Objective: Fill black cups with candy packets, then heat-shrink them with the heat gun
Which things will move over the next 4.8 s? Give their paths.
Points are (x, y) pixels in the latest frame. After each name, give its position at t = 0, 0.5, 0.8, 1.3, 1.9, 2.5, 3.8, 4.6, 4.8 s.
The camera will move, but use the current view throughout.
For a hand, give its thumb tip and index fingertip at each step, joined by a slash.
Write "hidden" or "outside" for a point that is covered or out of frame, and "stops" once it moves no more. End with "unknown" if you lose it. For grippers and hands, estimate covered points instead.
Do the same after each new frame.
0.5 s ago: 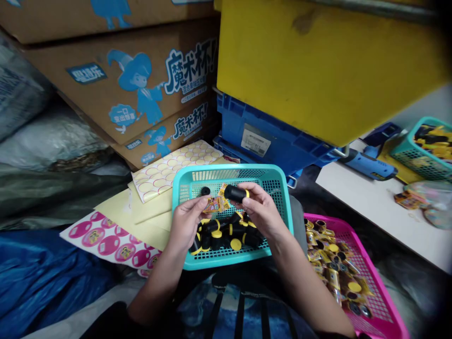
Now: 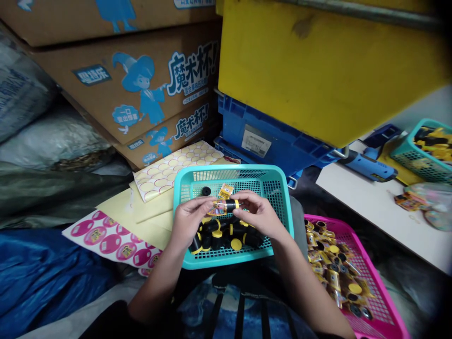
yellow printed wrapper: (219, 206) (214, 214) (216, 216) (311, 221) hidden hidden hidden hidden hidden
black cup with yellow lid: (230, 205) (223, 213) (223, 217) (316, 223) hidden hidden hidden hidden hidden
yellow printed wrapper: (226, 190) (226, 190) (226, 190) (226, 190) (226, 190) (226, 190) (219, 196) (231, 208) (224, 205)
left hand: (213, 201)/(213, 199) (229, 219)/(224, 208) (227, 219)/(224, 210) (228, 213)/(226, 195) (207, 195)/(208, 192) (200, 192)/(201, 188) (219, 199)/(213, 202) (220, 205)/(217, 197) (223, 204)/(217, 193)
right hand: (234, 212)/(231, 199) (232, 211)/(218, 207) (235, 212)/(223, 206) (307, 228)/(312, 215) (239, 205)/(239, 201) (212, 218)/(205, 209) (248, 198)/(229, 196) (230, 210)/(233, 215) (227, 208)/(231, 213)

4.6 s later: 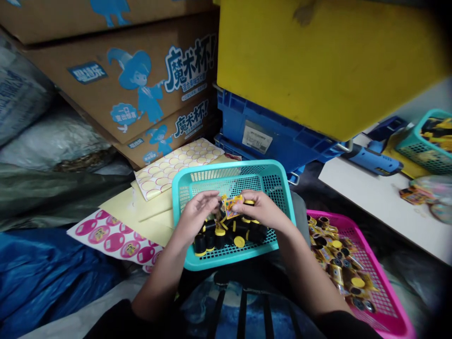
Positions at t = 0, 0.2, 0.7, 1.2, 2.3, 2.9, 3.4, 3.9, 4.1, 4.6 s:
yellow printed wrapper: (232, 205) (226, 202) (222, 204) (221, 204) (224, 208) (216, 212) (250, 216) hidden hidden hidden
black cup with yellow lid: (248, 209) (245, 207) (245, 194) (244, 203) (236, 205) (224, 211) (254, 217) hidden hidden hidden
left hand: (222, 203)/(219, 194) (224, 202)/(218, 191) (217, 199)/(216, 197) (216, 200)/(213, 191) (221, 205)/(223, 200) (230, 218)/(226, 206) (231, 213)/(227, 195) (217, 196)/(218, 194) (211, 192)/(211, 192) (223, 203)/(216, 193)
right hand: (232, 207)/(235, 212) (229, 205)/(233, 211) (251, 194)/(244, 188) (243, 194)/(235, 199) (236, 215)/(236, 200) (231, 207)/(220, 204) (259, 226)/(260, 209) (232, 205)/(231, 194) (224, 193)/(223, 193) (246, 196)/(240, 188)

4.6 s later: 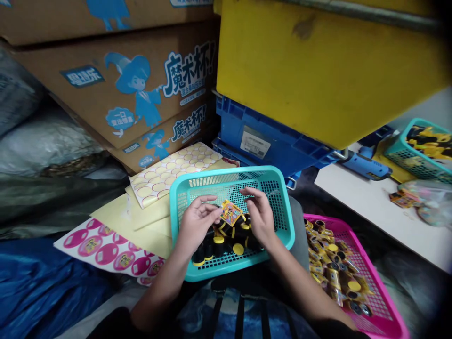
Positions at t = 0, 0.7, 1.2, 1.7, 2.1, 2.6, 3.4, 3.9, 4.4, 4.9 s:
yellow printed wrapper: (230, 214) (205, 199) (214, 208) (214, 209) (208, 212) (215, 220) hidden hidden hidden hidden
black cup with yellow lid: hidden hidden (238, 212) (230, 203) (223, 209) (220, 219) hidden hidden hidden hidden
yellow printed wrapper: hidden hidden hidden hidden hidden hidden hidden hidden (232, 218) (221, 206)
left hand: (223, 210)/(215, 200) (199, 197)/(198, 192) (209, 202)/(211, 200) (209, 202)/(213, 200) (222, 216)/(219, 203) (229, 226)/(224, 212) (217, 202)/(215, 195) (211, 201)/(211, 197) (228, 216)/(222, 204) (219, 204)/(215, 197)
right hand: (246, 202)/(239, 195) (215, 220)/(211, 206) (234, 209)/(234, 205) (237, 200)/(234, 192) (226, 217)/(228, 205) (230, 211)/(217, 209) (245, 224)/(245, 219) (225, 236)/(221, 231) (246, 211)/(237, 208) (230, 205)/(229, 213)

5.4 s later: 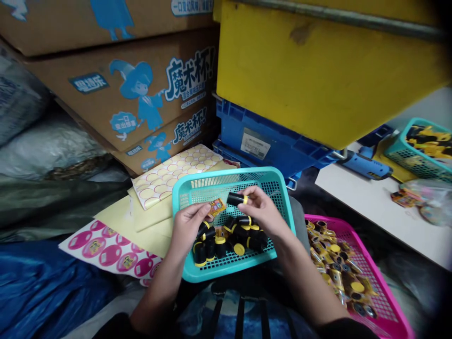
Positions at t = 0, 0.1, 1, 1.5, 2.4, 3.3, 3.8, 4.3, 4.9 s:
yellow printed wrapper: (215, 207) (218, 208) (216, 217) (216, 224) hidden hidden hidden hidden hidden
black cup with yellow lid: (237, 200) (242, 197) (226, 215) (222, 224) hidden hidden hidden hidden hidden
yellow printed wrapper: hidden hidden hidden hidden hidden hidden hidden (240, 203) (260, 206)
black cup with yellow lid: hidden hidden hidden hidden hidden (268, 204) (276, 219) (281, 218) (280, 213)
left hand: (210, 205)/(212, 205) (212, 207)/(213, 207) (229, 222)/(225, 210) (231, 232)/(227, 218) (229, 208)/(227, 198) (242, 222)/(244, 220) (244, 221)/(246, 223) (232, 202)/(232, 200) (252, 206)/(250, 202)
right hand: (236, 208)/(240, 198) (245, 205)/(249, 195) (234, 214)/(223, 206) (230, 224)/(224, 219) (318, 237)/(321, 229) (274, 197)/(266, 193) (282, 213)/(272, 212) (285, 212)/(274, 209) (268, 206)/(265, 213)

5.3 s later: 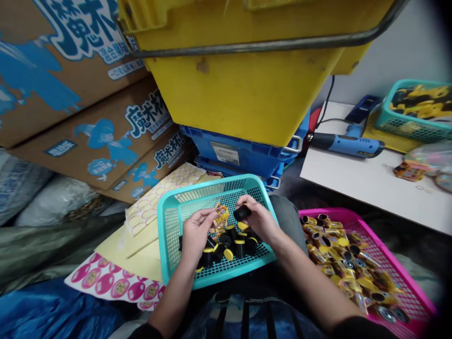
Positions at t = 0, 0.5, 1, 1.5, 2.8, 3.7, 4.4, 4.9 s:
yellow printed wrapper: (221, 216) (221, 215) (222, 218) (238, 224) hidden hidden hidden hidden
black cup with yellow lid: (242, 213) (236, 211) (230, 218) (243, 224) hidden hidden hidden hidden
black cup with yellow lid: hidden hidden hidden hidden hidden (238, 207) (234, 215) (229, 222)
left hand: (217, 212)/(215, 210) (216, 211)/(219, 211) (234, 225)/(230, 213) (236, 220)/(239, 214) (214, 223)/(217, 226) (211, 213)/(211, 213) (218, 214)/(218, 212) (232, 230)/(228, 217)
right hand: (243, 204)/(240, 209) (240, 216)/(236, 205) (237, 214)/(225, 211) (236, 235)/(234, 212) (225, 215)/(227, 223) (237, 213)/(237, 205) (237, 219)/(238, 203) (235, 218)/(225, 212)

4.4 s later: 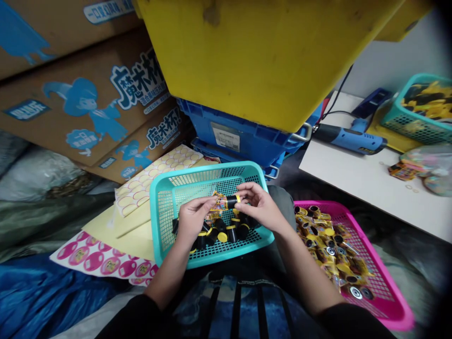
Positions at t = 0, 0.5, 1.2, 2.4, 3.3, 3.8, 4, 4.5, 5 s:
yellow printed wrapper: (220, 202) (216, 210) (229, 218) hidden hidden hidden hidden hidden hidden
black cup with yellow lid: (232, 202) (226, 209) (235, 220) hidden hidden hidden hidden hidden hidden
yellow printed wrapper: hidden hidden hidden (208, 210) (219, 198) (211, 201) (213, 202) (225, 205) (220, 207)
black cup with yellow lid: hidden hidden hidden hidden hidden (231, 221) (236, 215) (245, 211) (246, 199)
left hand: (214, 200)/(215, 198) (229, 216)/(225, 204) (232, 217)/(231, 196) (205, 215)/(209, 217) (216, 202)/(209, 186) (204, 199)/(202, 197) (206, 199)/(205, 197) (217, 205)/(217, 202) (216, 200)/(214, 198)
right hand: (235, 206)/(237, 190) (234, 206)/(222, 198) (237, 231)/(234, 209) (236, 206)/(229, 215) (223, 202)/(228, 209) (227, 224)/(220, 213) (238, 216)/(238, 207) (237, 204)/(234, 210) (254, 206)/(248, 191)

